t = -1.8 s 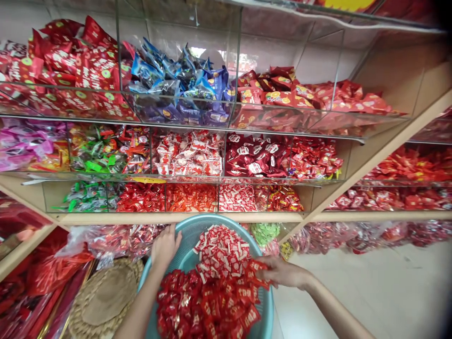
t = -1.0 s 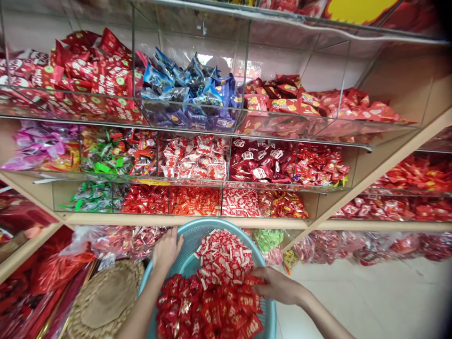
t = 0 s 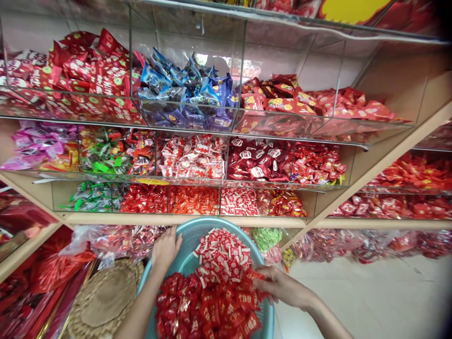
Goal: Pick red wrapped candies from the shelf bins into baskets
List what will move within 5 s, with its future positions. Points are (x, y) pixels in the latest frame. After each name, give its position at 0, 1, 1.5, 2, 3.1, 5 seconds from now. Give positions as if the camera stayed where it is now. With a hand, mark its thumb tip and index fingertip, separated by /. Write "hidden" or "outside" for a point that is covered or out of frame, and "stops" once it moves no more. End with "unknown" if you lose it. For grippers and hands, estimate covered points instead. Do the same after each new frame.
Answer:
teal plastic basket: (206, 292) (205, 293) (206, 293) (205, 294) (206, 295) (200, 272)
handful of red wrapped candies: (254, 284) (254, 307) (251, 309) (261, 308) (264, 313) hidden
right hand: (253, 281)/(259, 293) (248, 303)/(256, 321) (245, 312)/(243, 322) (256, 293)/(255, 305) (256, 310)/(268, 315) unknown

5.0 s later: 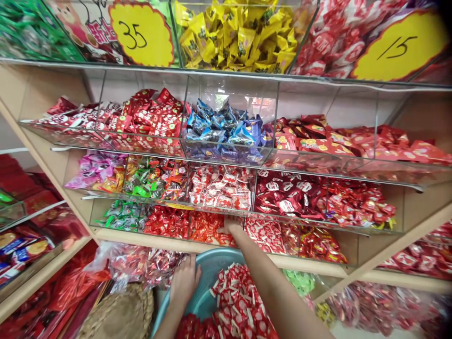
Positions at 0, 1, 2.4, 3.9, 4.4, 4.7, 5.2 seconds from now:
teal plastic basket: (220, 318) (224, 321) (226, 326) outside stops
handful of red wrapped candies: hidden hidden (225, 236) (297, 332) (290, 337) outside outside

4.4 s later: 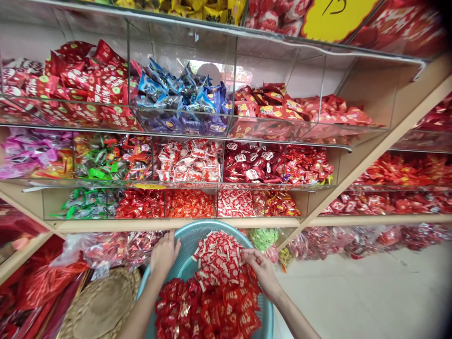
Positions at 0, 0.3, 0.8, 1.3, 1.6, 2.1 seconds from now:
handful of red wrapped candies: (251, 274) (255, 280) (251, 284) (250, 290) (253, 281) (252, 283)
right hand: (247, 254)/(243, 254) (249, 260)/(247, 266) (249, 279)/(244, 267) (248, 298)/(242, 281) (251, 276)/(245, 267) (233, 309)/(226, 297)

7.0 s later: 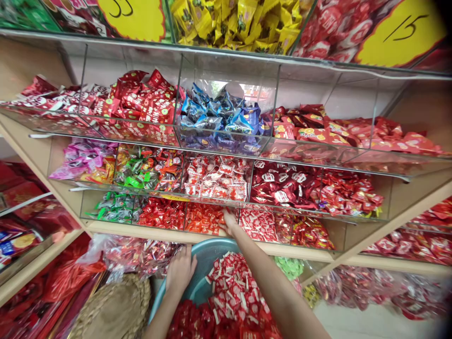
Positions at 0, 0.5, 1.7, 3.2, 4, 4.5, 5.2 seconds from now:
teal plastic basket: (218, 309) (220, 318) (222, 330) (221, 331) stops
handful of orange-red wrapped candies: (223, 233) (228, 248) (282, 319) (290, 333) hidden hidden hidden

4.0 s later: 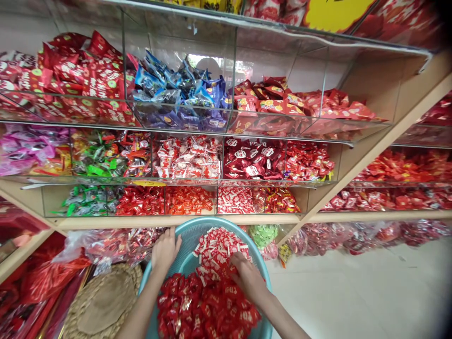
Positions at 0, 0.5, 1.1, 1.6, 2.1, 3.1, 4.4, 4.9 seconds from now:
right hand: (239, 274)/(231, 272) (233, 274)/(226, 271) (223, 275)/(216, 271) (215, 272)/(209, 273) (210, 278)/(204, 279) (209, 281)/(204, 275) (209, 288)/(203, 286) (204, 302)/(202, 290)

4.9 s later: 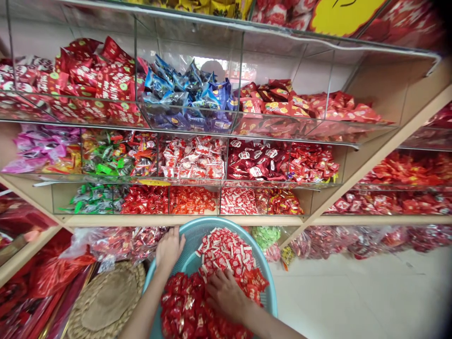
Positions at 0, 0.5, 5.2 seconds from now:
teal plastic basket: (210, 293) (215, 293) (296, 280)
left hand: (183, 235)/(179, 227) (187, 234)/(183, 224) (263, 224)/(254, 222)
right hand: (207, 301)/(206, 290) (222, 295)/(218, 273) (371, 284)/(349, 278)

